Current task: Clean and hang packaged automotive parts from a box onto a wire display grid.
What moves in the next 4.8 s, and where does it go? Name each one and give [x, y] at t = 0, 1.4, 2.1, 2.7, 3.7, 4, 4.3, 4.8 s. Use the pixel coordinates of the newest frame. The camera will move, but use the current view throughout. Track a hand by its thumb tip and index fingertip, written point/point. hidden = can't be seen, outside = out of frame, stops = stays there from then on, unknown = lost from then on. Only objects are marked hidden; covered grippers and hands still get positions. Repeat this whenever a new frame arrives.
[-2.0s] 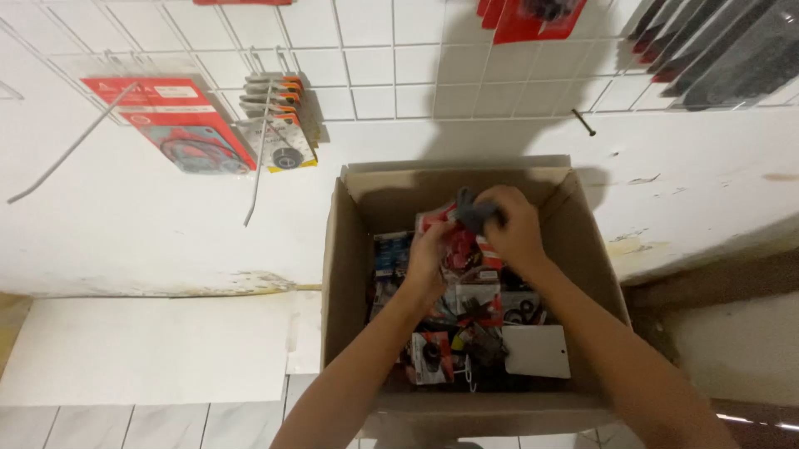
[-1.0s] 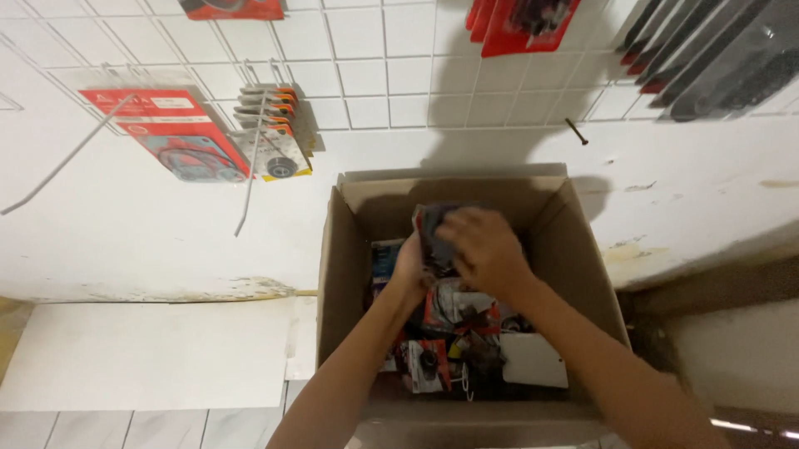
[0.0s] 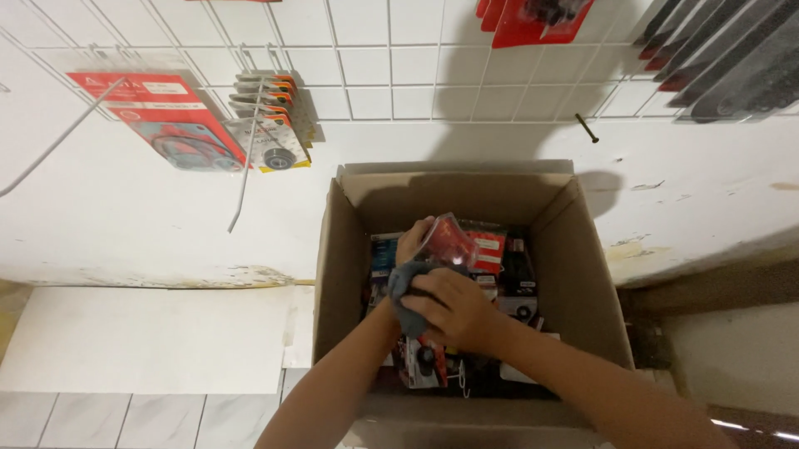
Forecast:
dark gray cloth: [408, 293] [416, 282] [430, 261] [428, 269] [423, 279] [430, 265] [423, 264] [451, 234]
small red and clear parts packet: [443, 251] [423, 243] [439, 242] [452, 242] [448, 246] [443, 242] [441, 241] [430, 266]
left hand: [437, 212]/[444, 224] [405, 207]/[418, 222] [430, 215]/[437, 226] [439, 226]/[442, 236] [436, 206]/[450, 226] [441, 231]/[449, 244] [431, 212]/[444, 227] [449, 258]/[454, 257]
right hand: [413, 326]/[400, 295] [424, 317]/[414, 278] [438, 280]/[432, 253] [434, 294]/[426, 274] [436, 310]/[417, 284] [437, 287]/[429, 278] [433, 291]/[424, 285] [454, 264]/[445, 244]

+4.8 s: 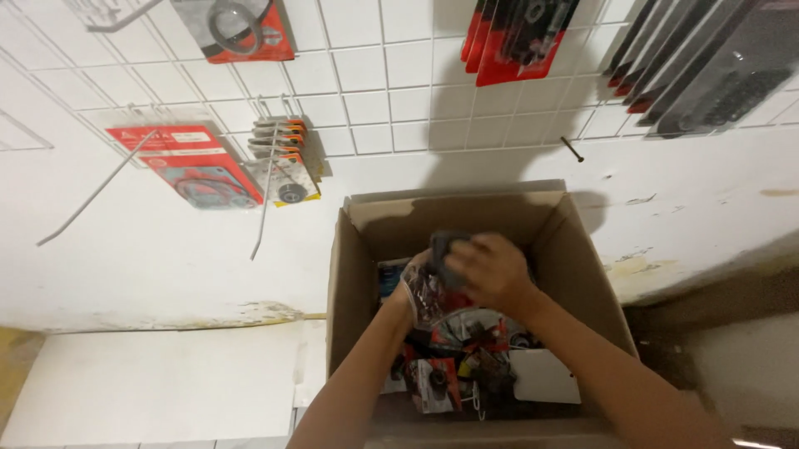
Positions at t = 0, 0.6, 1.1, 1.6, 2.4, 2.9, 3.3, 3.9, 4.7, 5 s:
dark gray cloth: [448, 254] [429, 281] [414, 291] [423, 288] [428, 277] [444, 254] [443, 262] [420, 310] [461, 245] [457, 262]
small red and clear parts packet: [431, 288] [421, 278] [439, 259] [441, 265] [436, 261] [417, 276] [420, 273] [436, 273] [435, 271] [438, 253]
left hand: [448, 280]/[453, 279] [439, 255]/[445, 261] [427, 240]/[432, 250] [432, 230]/[442, 251] [437, 243]/[445, 252] [404, 230]/[411, 246] [437, 259]/[436, 246] [418, 233]/[442, 250] [429, 233]/[431, 263] [424, 232]/[424, 267]
right hand: [452, 282]/[443, 264] [433, 301]/[428, 276] [423, 313]/[416, 290] [432, 318]/[420, 299] [434, 300]/[425, 286] [446, 275]/[436, 258] [449, 276]/[443, 255] [433, 337]/[413, 312] [461, 250]/[459, 238] [429, 271]/[445, 255]

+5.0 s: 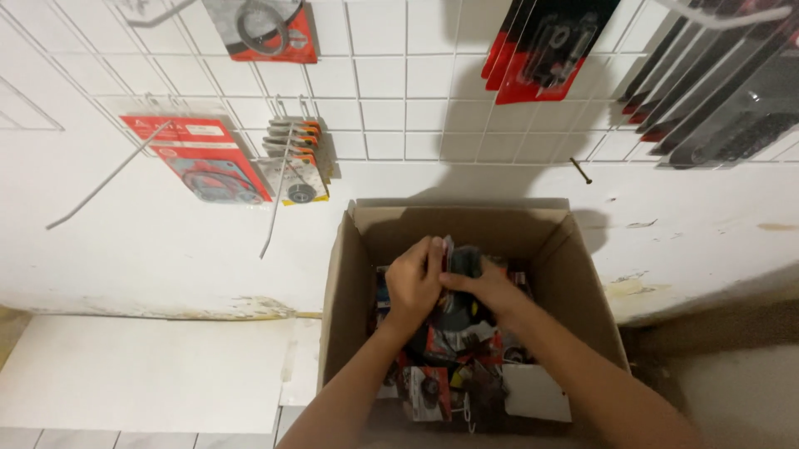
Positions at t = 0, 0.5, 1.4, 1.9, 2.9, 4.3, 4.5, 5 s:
dark gray cloth: [464, 269] [494, 259] [443, 271] [468, 242] [440, 268] [436, 288] [430, 302] [440, 276]
small red and clear parts packet: [447, 259] [451, 256] [446, 255] [456, 274] [441, 254] [412, 249] [418, 248] [425, 248]
left hand: [436, 238]/[433, 273] [424, 215]/[445, 210] [428, 214]/[468, 231] [433, 231]/[462, 239] [423, 218]/[460, 236] [378, 226]/[407, 213] [380, 224]/[414, 217] [387, 223]/[425, 210]
right hand: [437, 277]/[452, 261] [471, 252]/[488, 235] [448, 284]/[432, 269] [486, 253]/[460, 237] [443, 306]/[429, 290] [455, 299]/[430, 281] [445, 306]/[421, 291] [455, 299]/[427, 280]

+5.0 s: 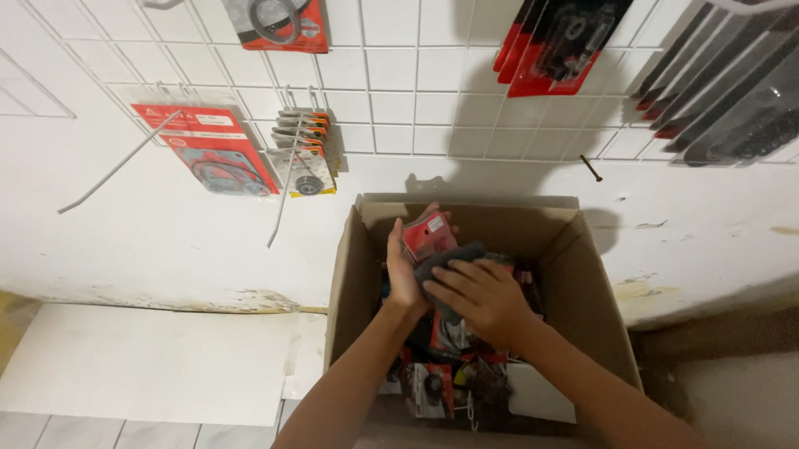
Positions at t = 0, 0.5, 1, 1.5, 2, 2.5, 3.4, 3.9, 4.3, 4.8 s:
dark gray cloth: [446, 271] [440, 274] [453, 258] [470, 243] [463, 247] [460, 246] [460, 248] [455, 253] [461, 257] [464, 259]
small red and clear parts packet: [431, 243] [429, 241] [440, 247] [446, 265] [451, 276] [450, 271] [440, 273] [440, 263] [415, 249] [426, 253]
left hand: [393, 217]/[431, 205] [393, 212]/[439, 205] [414, 203]/[470, 217] [424, 215]/[464, 228] [442, 219]/[467, 227] [432, 221]/[458, 234] [433, 236]/[457, 250] [427, 221]/[452, 234] [385, 218]/[417, 204] [397, 230]/[429, 212]
right hand: [460, 293]/[433, 274] [447, 308]/[421, 290] [457, 300]/[431, 282] [491, 264]/[453, 246] [488, 258]/[448, 239] [474, 257]/[457, 238] [453, 273]/[440, 271] [458, 276]/[443, 277] [454, 286]/[452, 288] [464, 313]/[453, 287]

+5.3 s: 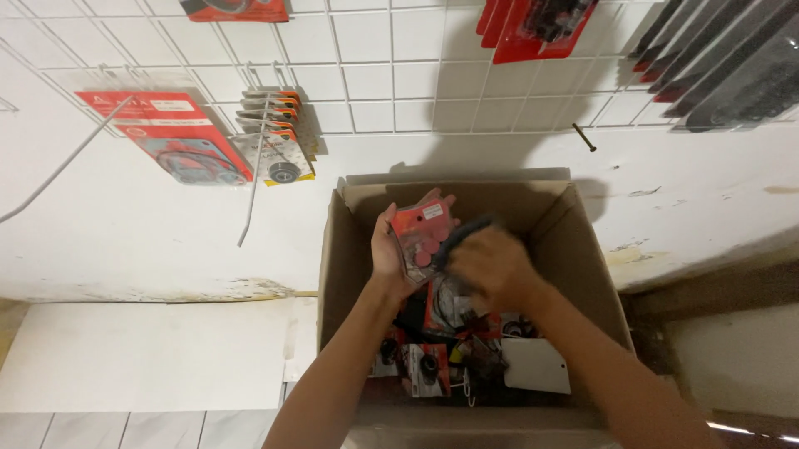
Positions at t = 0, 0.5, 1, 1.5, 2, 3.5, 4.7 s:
dark gray cloth: [459, 239] [463, 233] [458, 239] [469, 228] [471, 232] [421, 282] [420, 292]
small red and clear parts packet: [423, 236] [444, 255] [446, 257] [426, 228] [423, 226] [440, 235] [425, 242]
left hand: [394, 198]/[441, 188] [426, 191]/[450, 212] [446, 206]/[459, 215] [430, 195]/[438, 196] [415, 196]/[414, 190] [426, 229]/[443, 232] [441, 241]/[441, 222]
right hand: [465, 273]/[453, 265] [464, 254]/[455, 232] [466, 253]/[456, 232] [474, 236]/[465, 216] [451, 235]/[460, 210] [429, 307]/[407, 273] [437, 312]/[408, 283]

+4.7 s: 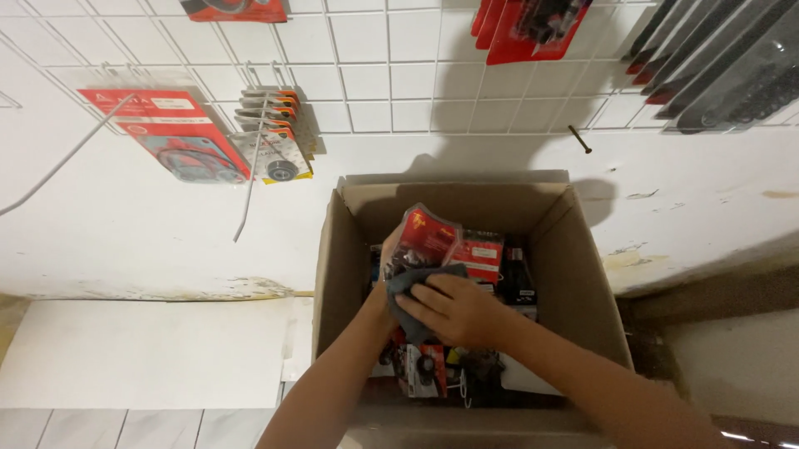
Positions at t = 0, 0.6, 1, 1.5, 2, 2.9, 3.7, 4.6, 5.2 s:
dark gray cloth: [416, 296] [451, 231] [432, 242] [437, 238] [446, 227] [439, 235] [418, 272] [486, 210] [462, 227]
small red and clear parts packet: [422, 246] [423, 258] [421, 270] [423, 267] [432, 267] [422, 263] [433, 242] [441, 215] [426, 215]
left hand: [438, 245]/[438, 226] [407, 225]/[423, 218] [411, 228]/[426, 221] [413, 226]/[429, 219] [418, 229]/[434, 223] [417, 226]/[434, 222] [427, 229]/[440, 232] [446, 220]/[429, 221] [429, 213]/[420, 205]
right hand: [433, 315]/[404, 287] [448, 261]/[447, 228] [444, 265]/[430, 244] [449, 261]/[433, 238] [459, 246]/[439, 227] [451, 260]/[433, 236] [434, 284]/[412, 275] [474, 225]/[485, 192] [476, 246]/[455, 222]

